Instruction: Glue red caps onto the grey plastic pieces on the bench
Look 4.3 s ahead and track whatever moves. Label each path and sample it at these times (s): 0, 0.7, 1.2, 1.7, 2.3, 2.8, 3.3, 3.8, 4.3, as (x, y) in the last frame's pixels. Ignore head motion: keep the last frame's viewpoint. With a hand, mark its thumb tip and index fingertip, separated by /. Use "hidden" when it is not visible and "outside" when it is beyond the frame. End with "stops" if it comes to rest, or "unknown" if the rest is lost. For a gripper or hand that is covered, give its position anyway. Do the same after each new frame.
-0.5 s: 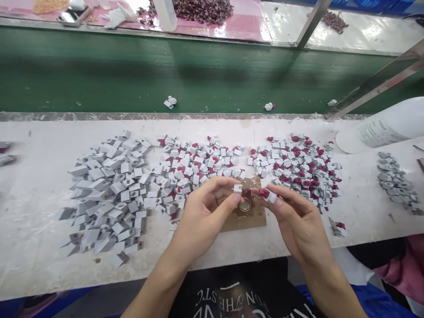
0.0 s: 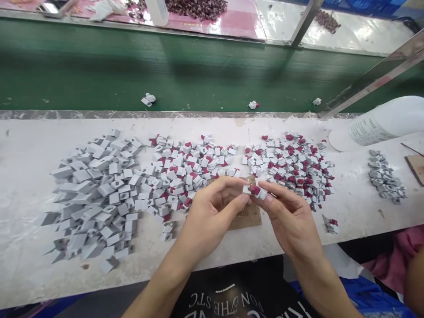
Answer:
grey plastic piece: (246, 190) (206, 121) (226, 100) (20, 97) stops
grey piece with red cap: (259, 192) (211, 118) (228, 98) (27, 95) stops
grey plastic piece: hidden hidden hidden hidden (184, 190) (258, 302) (242, 263) (223, 213) (239, 192)
grey piece with red cap: (253, 105) (253, 105) (252, 129) (271, 216) (276, 209) (260, 212) (249, 210) (249, 208) (257, 192)
left hand: (253, 194)/(252, 190) (210, 123)/(212, 121) (229, 96)/(223, 103) (100, 165)/(98, 162) (186, 190)/(171, 191) outside/(259, 293) unknown
right hand: (264, 194)/(259, 185) (237, 110)/(233, 94) (253, 122)/(247, 130) (271, 220)/(267, 212) (276, 212)/(271, 206) (263, 210)/(260, 200) (253, 210)/(248, 204) (254, 207)/(249, 200) (263, 187)/(256, 180)

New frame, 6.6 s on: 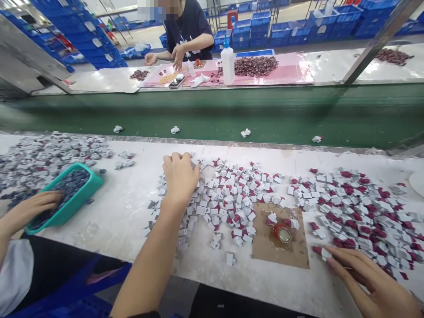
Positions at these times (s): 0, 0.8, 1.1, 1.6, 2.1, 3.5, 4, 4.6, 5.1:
grey plastic piece: hidden (275, 204) (275, 218) (281, 224) (298, 218) (251, 132) (244, 137) stops
grey piece with red cap: (323, 253) (302, 241) (300, 238) (301, 238) (314, 225) (254, 131) (248, 136) stops
grey piece with red cap: (317, 139) (317, 139) (317, 139) (317, 139) (317, 139) (270, 141) (282, 174) (311, 250) (303, 239)
left hand: (196, 164)/(195, 158) (252, 192)/(248, 193) (270, 219)/(261, 211) (277, 227)/(271, 223) (299, 219)/(298, 218) (260, 132)/(254, 131) (230, 149)/(223, 142) (201, 161)/(202, 163) (222, 166)/(218, 167)
right hand: (331, 265)/(321, 252) (305, 244)/(299, 236) (304, 243)/(294, 236) (304, 243)/(295, 236) (317, 225)/(309, 216) (264, 132)/(265, 142) unknown

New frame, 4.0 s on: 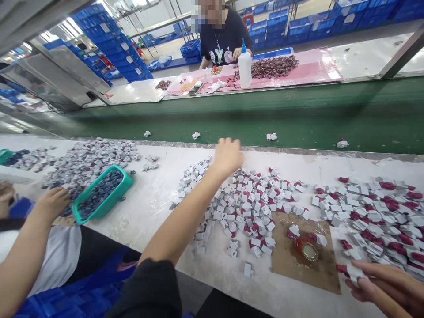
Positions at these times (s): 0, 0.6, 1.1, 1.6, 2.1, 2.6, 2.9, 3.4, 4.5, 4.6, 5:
grey plastic piece: hidden hidden (247, 176) (305, 236) (354, 259) (349, 261) (344, 259) (334, 253) (237, 209) (207, 197) (218, 135)
grey piece with red cap: (309, 183) (348, 273) (338, 260) (341, 263) (376, 266) (364, 267) (360, 264) (350, 258) (247, 207) (218, 194) (225, 136)
left hand: (247, 152)/(241, 146) (218, 164)/(219, 166) (240, 171)/(236, 171) (279, 225)/(272, 218) (346, 255)/(337, 245) (355, 266)/(346, 252) (352, 264)/(345, 254) (349, 260)/(341, 252) (263, 203)/(266, 197) (243, 188)/(245, 184) (234, 144)/(234, 141)

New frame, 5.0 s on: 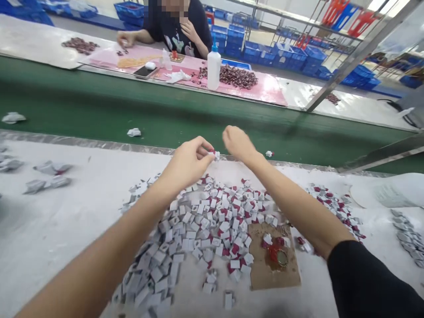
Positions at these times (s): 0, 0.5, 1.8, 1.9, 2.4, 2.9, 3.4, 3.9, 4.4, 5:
grey plastic piece: (211, 155) (226, 143) (219, 182) stops
grey piece with red cap: (217, 155) (229, 142) (227, 187) stops
grey plastic piece: hidden hidden hidden hidden hidden outside outside (315, 308) (306, 281) (314, 265)
grey piece with red cap: hidden hidden outside outside outside (352, 313) (345, 307) (352, 305) (323, 277) (333, 274)
left hand: (211, 158)/(212, 154) (230, 142)/(225, 142) (213, 198)/(209, 192) (213, 196)/(211, 193) (262, 268)/(242, 239) outside/(282, 312) outside/(284, 311) (295, 293)/(284, 281) (292, 275)/(286, 266) (306, 261)/(300, 252)
right hand: (218, 142)/(222, 135) (251, 152)/(256, 148) (328, 291)/(320, 270) (322, 291)/(316, 277) (325, 286)/(317, 277) (316, 283)/(314, 275) (338, 295)/(320, 289) (322, 284)/(320, 277) (306, 269)/(300, 265) (319, 265)/(318, 257)

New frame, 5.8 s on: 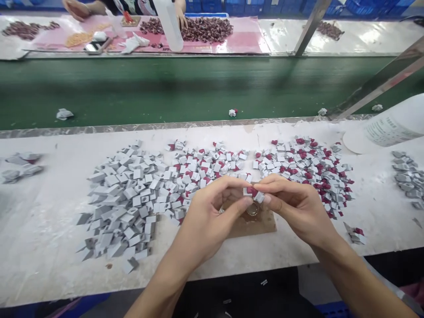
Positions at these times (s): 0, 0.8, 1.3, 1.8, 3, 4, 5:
grey plastic piece: (247, 192) (206, 106) (104, 117) stops
grey piece with red cap: (256, 194) (209, 103) (110, 115) stops
grey plastic piece: hidden hidden hidden hidden (239, 206) (261, 196) (222, 104)
grey piece with red cap: (233, 113) (224, 104) (253, 147) (291, 203) (271, 209) (276, 197) (227, 107)
grey piece with red cap: (323, 111) (323, 111) (323, 111) (323, 111) (323, 111) (323, 111) (257, 161)
left hand: (255, 195)/(256, 191) (209, 107)/(212, 117) (183, 130)/(188, 128) (158, 150)/(161, 149) (242, 203)/(240, 211) (265, 200)/(266, 198) (230, 111)/(224, 109)
right hand: (258, 196)/(253, 190) (217, 100)/(220, 108) unknown

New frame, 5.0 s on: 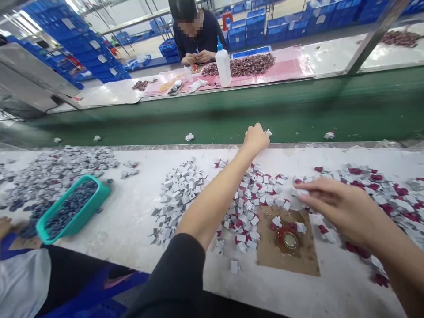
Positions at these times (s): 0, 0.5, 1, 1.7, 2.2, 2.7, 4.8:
grey plastic piece: (267, 134) (256, 143) stops
grey piece with red cap: (270, 133) (259, 136) stops
grey plastic piece: hidden hidden hidden (270, 246) (285, 232) (303, 227) (245, 137)
grey piece with red cap: (299, 190) (307, 216) (316, 245) (305, 243) (319, 243) (316, 232) (250, 136)
grey piece with red cap: (329, 135) (329, 135) (329, 135) (329, 135) (329, 135) (329, 135) (326, 241)
left hand: (270, 134)/(264, 131) (202, 154)/(194, 151) unknown

